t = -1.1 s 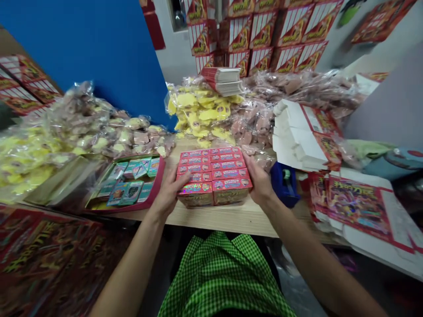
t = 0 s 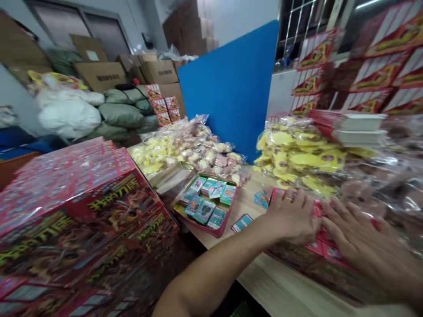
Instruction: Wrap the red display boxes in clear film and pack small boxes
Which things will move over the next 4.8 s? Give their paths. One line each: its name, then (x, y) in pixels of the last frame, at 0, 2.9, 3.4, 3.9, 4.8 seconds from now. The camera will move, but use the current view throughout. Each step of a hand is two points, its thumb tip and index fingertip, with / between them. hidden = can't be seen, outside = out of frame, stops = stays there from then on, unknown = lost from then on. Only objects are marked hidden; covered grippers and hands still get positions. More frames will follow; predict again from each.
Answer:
clear plastic film bag: hidden (205, 174) (215, 164) (242, 166) hidden
left hand: (325, 219)/(311, 200) (196, 163)/(191, 163) unknown
right hand: (334, 236)/(318, 223) (213, 154)/(213, 159) (245, 132)/(244, 138) (334, 124)/(340, 125) unknown

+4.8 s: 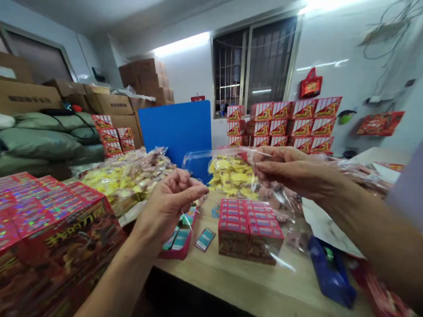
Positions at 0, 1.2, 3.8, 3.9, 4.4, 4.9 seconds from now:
red display box filled with small boxes: (249, 229) (249, 229) (247, 232) (252, 235) (257, 237) (256, 236)
clear plastic film bag: (228, 189) (266, 233) (256, 262) (257, 274) (253, 258) (260, 224)
left hand: (209, 187)/(191, 184) (239, 237)/(237, 233) (233, 236)/(230, 243) (236, 234)/(229, 241) (234, 218)/(228, 219) (228, 194)/(229, 192)
right hand: (252, 170)/(257, 170) (298, 236)/(298, 237) (281, 223)/(269, 236) (276, 222)/(272, 240) (288, 225)/(277, 214) (293, 227)/(335, 199)

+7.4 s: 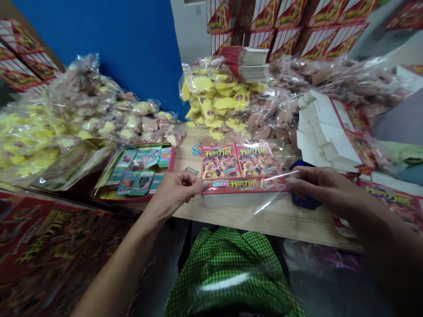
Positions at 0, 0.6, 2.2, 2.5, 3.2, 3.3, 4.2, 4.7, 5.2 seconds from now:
red display box filled with small boxes: (241, 173) (239, 174) (238, 174) (239, 176) (240, 175) (240, 179) (239, 183) (239, 186) (233, 182)
clear plastic film bag: (241, 229) (237, 228) (236, 163) (236, 165) (236, 165) (237, 168) (236, 182) (236, 190) (229, 186)
left hand: (210, 184)/(197, 191) (210, 185)/(197, 186) (218, 142)/(212, 143) (217, 149)/(213, 146) (210, 157)/(204, 163) (214, 158)/(207, 156) unknown

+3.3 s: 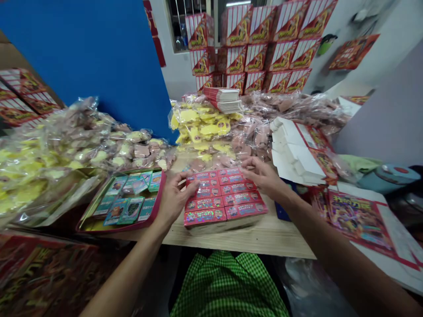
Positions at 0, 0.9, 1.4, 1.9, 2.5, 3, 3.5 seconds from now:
red display box filled with small boxes: (223, 199) (222, 204) (222, 207) (215, 203) (222, 204) stops
clear plastic film bag: (221, 189) (221, 202) (221, 210) (213, 207) (218, 207) (219, 205) (221, 201)

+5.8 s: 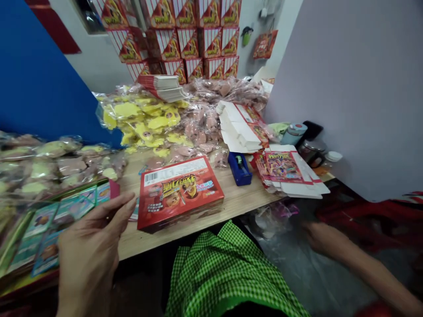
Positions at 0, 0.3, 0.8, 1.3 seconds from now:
left hand: (139, 201)/(128, 194) (139, 197)/(138, 197) (143, 193)/(145, 196) (132, 197)/(122, 196)

